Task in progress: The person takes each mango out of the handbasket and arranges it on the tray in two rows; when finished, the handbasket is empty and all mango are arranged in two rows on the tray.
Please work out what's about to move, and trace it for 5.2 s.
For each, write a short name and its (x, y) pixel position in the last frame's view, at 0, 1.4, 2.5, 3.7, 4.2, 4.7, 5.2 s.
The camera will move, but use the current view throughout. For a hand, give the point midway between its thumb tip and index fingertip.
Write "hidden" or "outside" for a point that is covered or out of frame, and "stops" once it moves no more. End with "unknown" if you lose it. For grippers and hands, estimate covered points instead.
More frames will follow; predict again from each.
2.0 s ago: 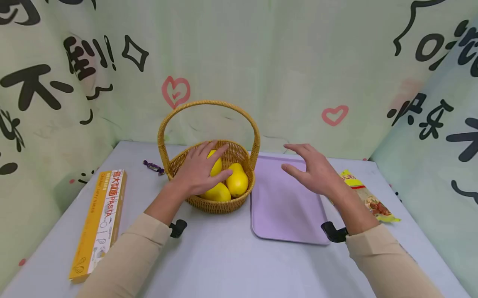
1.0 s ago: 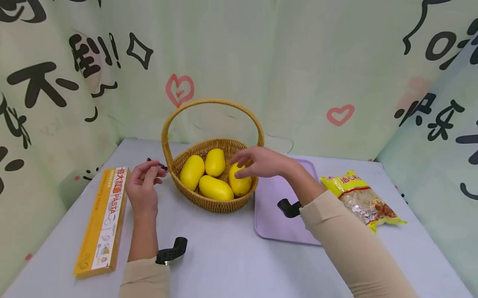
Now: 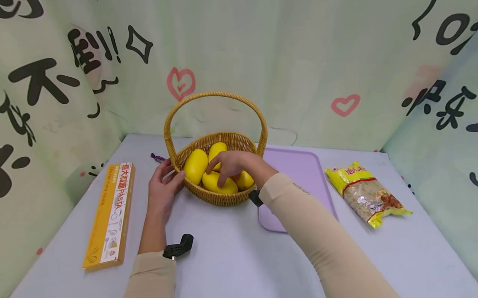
yellow mango: (220, 184) (221, 163) (250, 156) (285, 161) (278, 163) stops
right hand: (220, 180) (223, 160) (256, 152) (289, 155) (282, 156) (279, 156) (281, 153)

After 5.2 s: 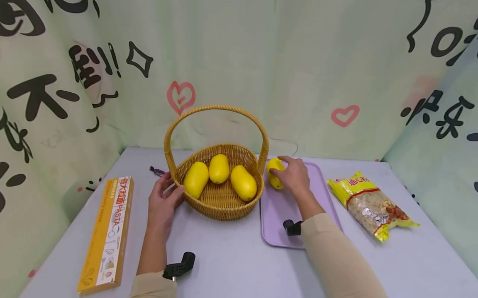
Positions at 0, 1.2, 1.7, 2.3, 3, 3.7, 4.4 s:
yellow mango: (243, 183) (243, 183) (244, 184) (243, 185) (241, 179) (235, 177) (237, 173)
right hand: (282, 163) (241, 169) (237, 169) (239, 178) (237, 171) (232, 168) (237, 162)

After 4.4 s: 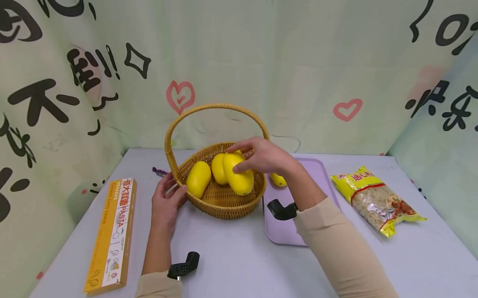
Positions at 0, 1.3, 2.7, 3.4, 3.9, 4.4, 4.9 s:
yellow mango: (238, 172) (310, 179) (305, 170) stops
right hand: (237, 161) (309, 168) (309, 160) (311, 155) (306, 147) (292, 145) (270, 151)

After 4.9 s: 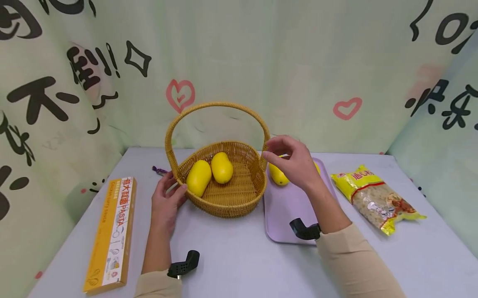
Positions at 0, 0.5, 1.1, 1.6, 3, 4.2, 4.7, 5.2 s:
yellow mango: (222, 168) (222, 168) (222, 168) (221, 168) (221, 154) (260, 190) (283, 194) (287, 209)
right hand: (270, 150) (239, 155) (227, 154) (223, 163) (225, 151) (267, 188) (290, 193) (291, 206)

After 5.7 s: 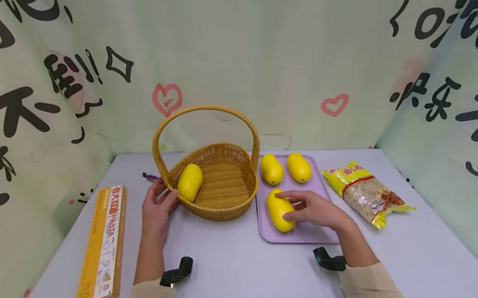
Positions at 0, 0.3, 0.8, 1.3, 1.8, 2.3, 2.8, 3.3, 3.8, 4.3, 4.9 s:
yellow mango: (190, 182) (190, 182) (190, 182) (190, 182) (190, 182) (190, 182) (190, 182) (190, 181) (193, 183) (197, 182) (201, 172)
right hand: (285, 205) (284, 204) (282, 203) (286, 197) (272, 180) (240, 171) (214, 168) (196, 171) (199, 178) (202, 179) (204, 168)

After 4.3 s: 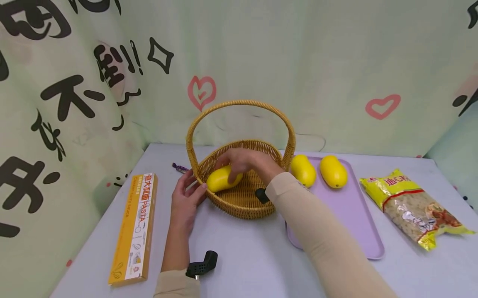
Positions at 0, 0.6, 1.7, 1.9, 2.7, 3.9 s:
yellow mango: (224, 178) (229, 169) (254, 163) (262, 162) (313, 177) (348, 214)
right hand: (230, 175) (233, 164) (260, 159) (267, 157) (317, 171) (352, 205)

